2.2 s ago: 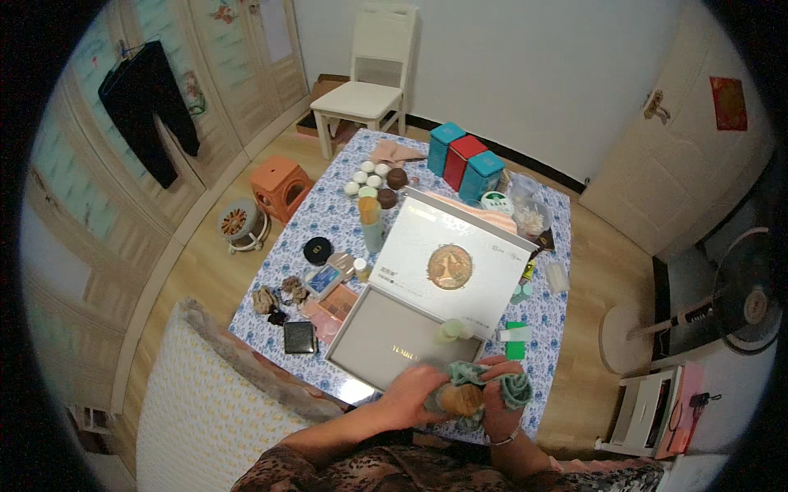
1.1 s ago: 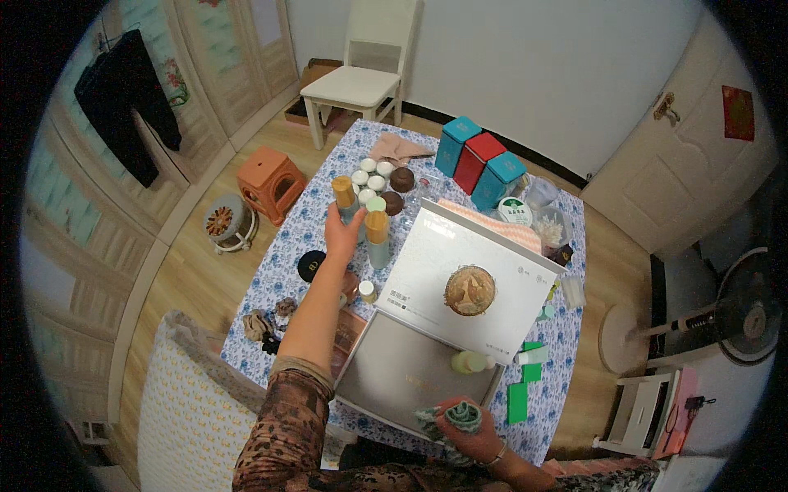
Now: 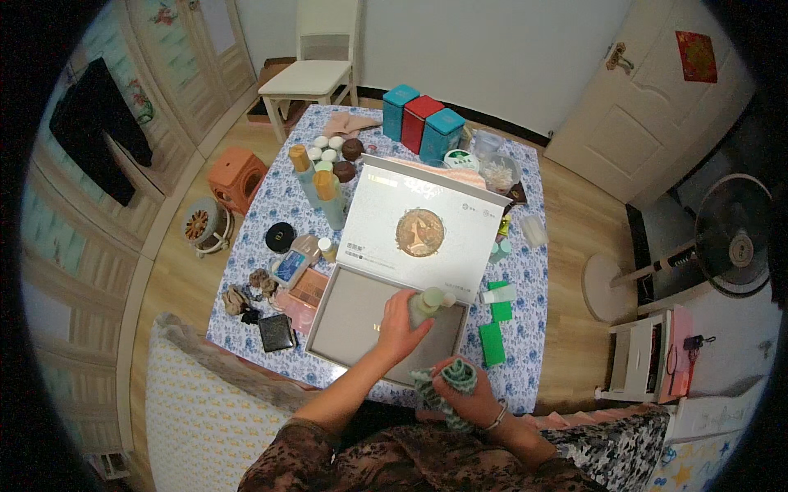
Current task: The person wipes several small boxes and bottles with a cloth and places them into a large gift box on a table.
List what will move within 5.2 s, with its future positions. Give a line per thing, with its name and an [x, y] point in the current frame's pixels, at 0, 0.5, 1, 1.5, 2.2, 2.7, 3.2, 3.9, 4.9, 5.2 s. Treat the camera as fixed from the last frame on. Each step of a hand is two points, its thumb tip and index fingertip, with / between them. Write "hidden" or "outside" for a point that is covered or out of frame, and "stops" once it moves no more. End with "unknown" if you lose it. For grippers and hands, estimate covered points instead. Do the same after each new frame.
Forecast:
green and white striped cloth: [448, 386] [473, 373] [471, 366] [468, 405] [496, 391] [498, 393] [484, 394] [462, 385] [427, 374] [426, 379]
pale green bottle: [425, 305] [417, 308] [445, 402] [445, 426] [452, 424] [456, 418] [454, 420] [459, 424] [307, 210] [314, 213]
left hand: [429, 318]/[415, 292] [432, 321]/[418, 300] [450, 399]/[454, 375] [446, 420]/[456, 407] [450, 420]/[458, 408] [465, 421]/[460, 395] [457, 421]/[445, 414] [451, 437]/[444, 410] [319, 215]/[307, 212] [326, 220]/[313, 216]
right hand: [435, 382]/[437, 375] [477, 365]/[471, 356] [459, 368]/[463, 348] [455, 408]/[461, 388] [474, 400]/[481, 380] [482, 388]/[490, 378] [468, 399]/[476, 378] [459, 376]/[445, 370] [419, 358]/[415, 363] [422, 359]/[418, 364]

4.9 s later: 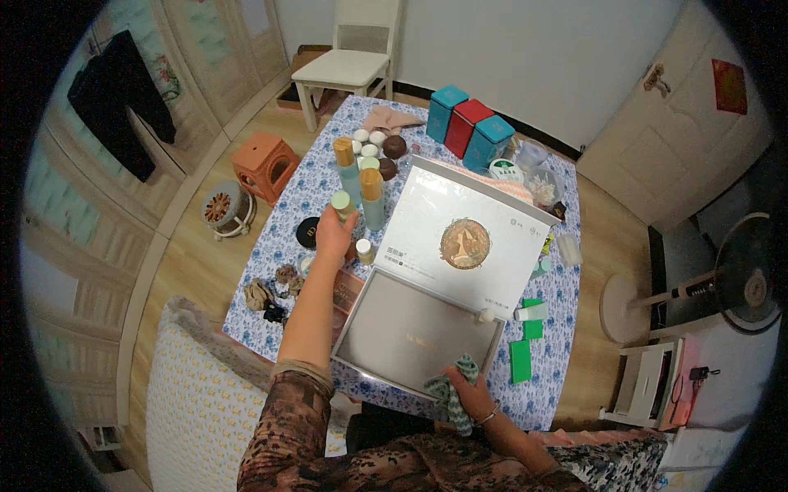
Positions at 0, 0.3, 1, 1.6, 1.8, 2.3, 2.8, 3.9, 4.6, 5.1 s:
green and white striped cloth: [457, 387] [454, 392] [467, 396] [496, 400] [500, 388] [498, 407] [501, 404] [514, 330] [487, 370] [484, 376]
small white-capped bottle: [484, 317] [484, 317] [484, 317] [474, 335] hidden hidden hidden hidden hidden hidden
left hand: [356, 214]/[342, 209] [362, 220]/[348, 213] [443, 306]/[439, 290] [475, 341]/[469, 332] [488, 378]/[488, 374] [478, 411]/[474, 430] [482, 417]/[483, 405] [478, 394]/[478, 387] [410, 388]/[408, 378] [416, 393]/[410, 387]
right hand: [451, 371]/[444, 376] [452, 372]/[446, 377] [471, 377]/[461, 376] [507, 377]/[498, 373] [498, 383]/[499, 368] [485, 404]/[493, 397] [483, 407]/[499, 380] [505, 326]/[521, 315] [478, 375]/[493, 357] [475, 385]/[489, 362]

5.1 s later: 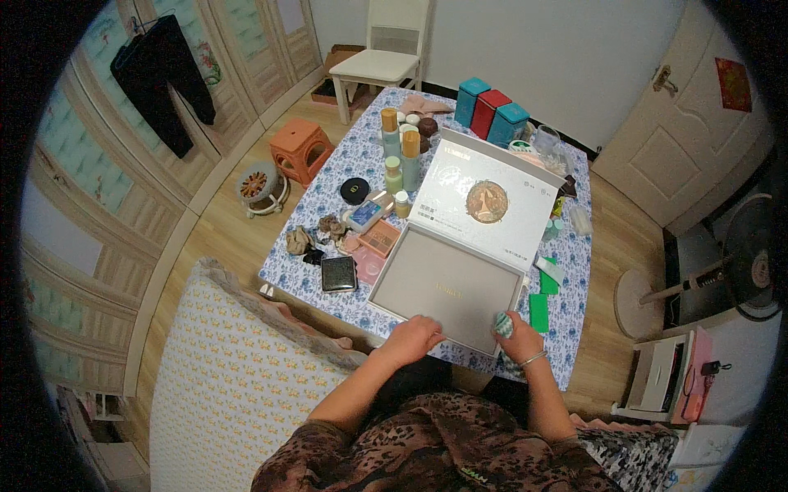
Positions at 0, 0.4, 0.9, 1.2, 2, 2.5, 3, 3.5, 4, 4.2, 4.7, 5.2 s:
green and white striped cloth: [504, 327] [517, 330] [507, 333] [505, 335] [507, 335] [527, 305] [516, 323] [510, 328] [533, 325] [535, 325] [551, 322] [534, 344]
peach eyeshadow palette: [380, 237] [380, 237] [380, 237] [380, 237] [378, 230] [466, 301] [498, 349] [499, 362] [510, 351] [508, 324] [520, 333] [515, 340]
left hand: [440, 336]/[435, 330] [374, 245]/[356, 239] [380, 242]/[357, 239] [379, 241]/[357, 239] [374, 234]/[363, 238] [446, 299]/[444, 302] [486, 346]/[482, 346] [484, 336]/[477, 343] [491, 341]/[483, 354] [485, 336]/[484, 340] [489, 349]/[483, 337] [497, 355]/[490, 340]
right hand: [495, 335]/[508, 314] [505, 328]/[525, 309] [494, 335]/[509, 316] [492, 335]/[504, 319] [494, 333]/[502, 322] [560, 301]/[538, 295] [503, 318]/[507, 317] [497, 331]/[503, 319] [520, 318]/[522, 314] [527, 315]/[526, 309] [553, 319]/[548, 311] [511, 345]/[525, 329]

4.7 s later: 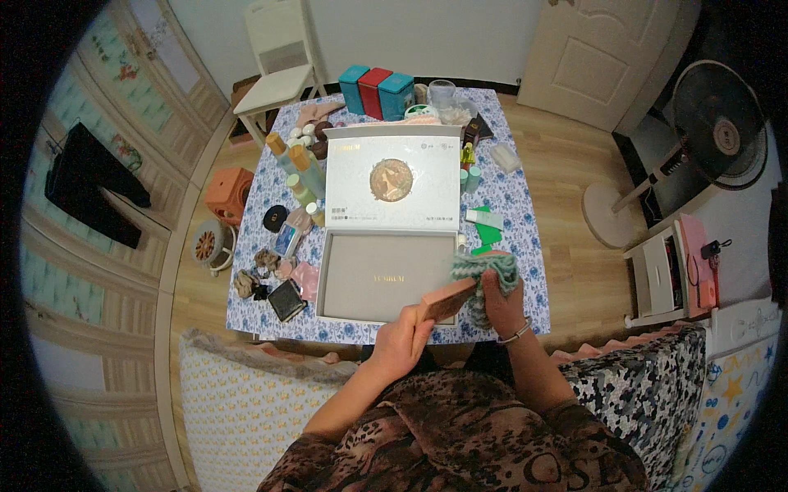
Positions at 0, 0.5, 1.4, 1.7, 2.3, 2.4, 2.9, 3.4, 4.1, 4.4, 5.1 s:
green and white striped cloth: [485, 276] [474, 305] [451, 331] [441, 327] [390, 291] [388, 291] [380, 291] [383, 293] [392, 297] stops
peach eyeshadow palette: [447, 300] [437, 311] [420, 297] [413, 293] [362, 255] [356, 252] [345, 251] stops
left hand: [431, 324]/[422, 314] [436, 328]/[423, 316] [388, 290]/[407, 308] [389, 293]/[401, 309] [354, 262]/[358, 271] [352, 263]/[358, 269] [352, 267]/[352, 263] [355, 271]/[352, 263] [338, 286]/[327, 276] [296, 298]/[271, 305] [290, 298]/[282, 303]
right hand: [482, 273]/[480, 265] [449, 314]/[459, 292] [441, 297]/[438, 299] [432, 295]/[431, 297] [376, 269]/[381, 263] [374, 269]/[381, 263] [363, 272]/[370, 262] [364, 276]/[368, 256] [377, 281]/[381, 280] [382, 286]/[384, 284] [394, 272]/[390, 279]

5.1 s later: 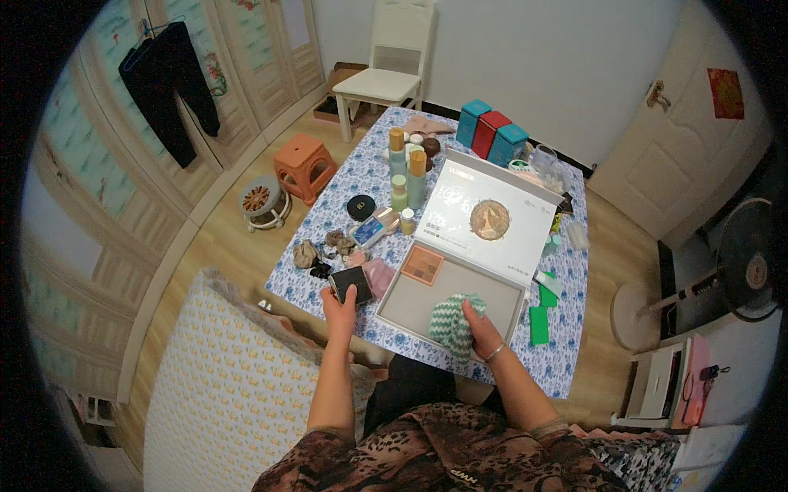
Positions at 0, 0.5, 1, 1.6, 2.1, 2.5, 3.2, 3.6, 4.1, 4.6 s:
green and white striped cloth: [453, 323] [481, 330] [506, 326] [513, 323] [510, 328] [504, 332] [499, 348] [490, 349] [497, 343] [505, 327]
black square compact: [351, 285] [454, 330] [478, 336] [489, 339] [488, 350] [494, 348] [484, 347] [478, 354] [480, 344] [490, 360]
left hand: [351, 287]/[338, 287] [458, 343]/[441, 322] [474, 354]/[463, 328] [500, 364]/[486, 327] [490, 370]/[476, 345] [499, 382]/[484, 333] [487, 373]/[488, 317] [478, 373]/[482, 324] [488, 372]/[479, 318] [486, 347]/[487, 345]
right hand: [466, 301]/[455, 306] [476, 313]/[475, 309] [494, 349]/[496, 314] [507, 316]/[502, 314] [514, 321]/[502, 312] [508, 311]/[490, 316] [486, 343]/[475, 329] [480, 354]/[471, 321] [484, 344]/[479, 319] [494, 332]/[502, 319]

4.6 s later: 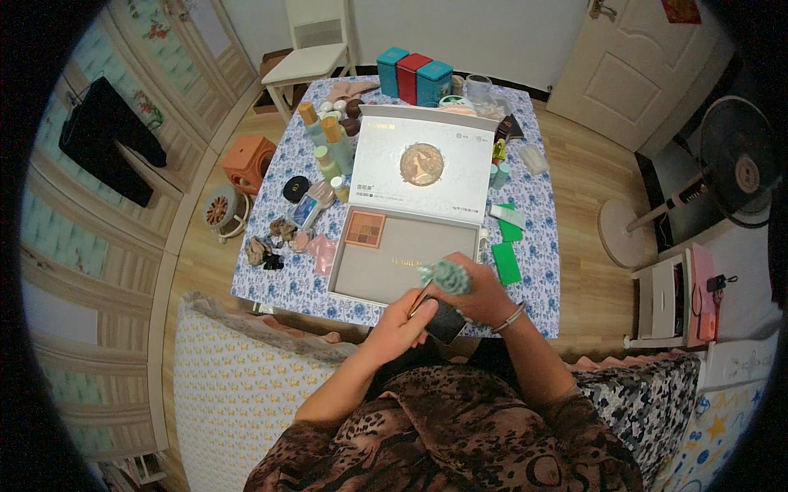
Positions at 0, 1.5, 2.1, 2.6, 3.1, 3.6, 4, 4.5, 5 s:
green and white striped cloth: [448, 278] [425, 283] [418, 283] [412, 279] [413, 278] [399, 280] [392, 283] [422, 242] [446, 261]
black square compact: [440, 317] [402, 252] [399, 238] [399, 232] stops
small blue-labelled plastic box: [305, 210] [305, 210] [305, 210] [305, 210] [305, 210] [305, 210] [305, 205] [393, 255] [421, 279]
left hand: [432, 304]/[436, 301] [395, 246]/[400, 261] [396, 256]/[379, 238] [396, 250]/[381, 237] [398, 253]/[381, 234] [323, 222]/[304, 208] [314, 216]/[291, 200] [404, 271]/[383, 240] [411, 284]/[420, 288]
right hand: [436, 286]/[444, 269] [412, 272]/[424, 254] [406, 275]/[420, 254] [403, 270]/[419, 243] [402, 271]/[420, 245] [390, 273]/[395, 253] [384, 275]/[387, 264] [408, 235]/[412, 228] [435, 247]/[435, 248]

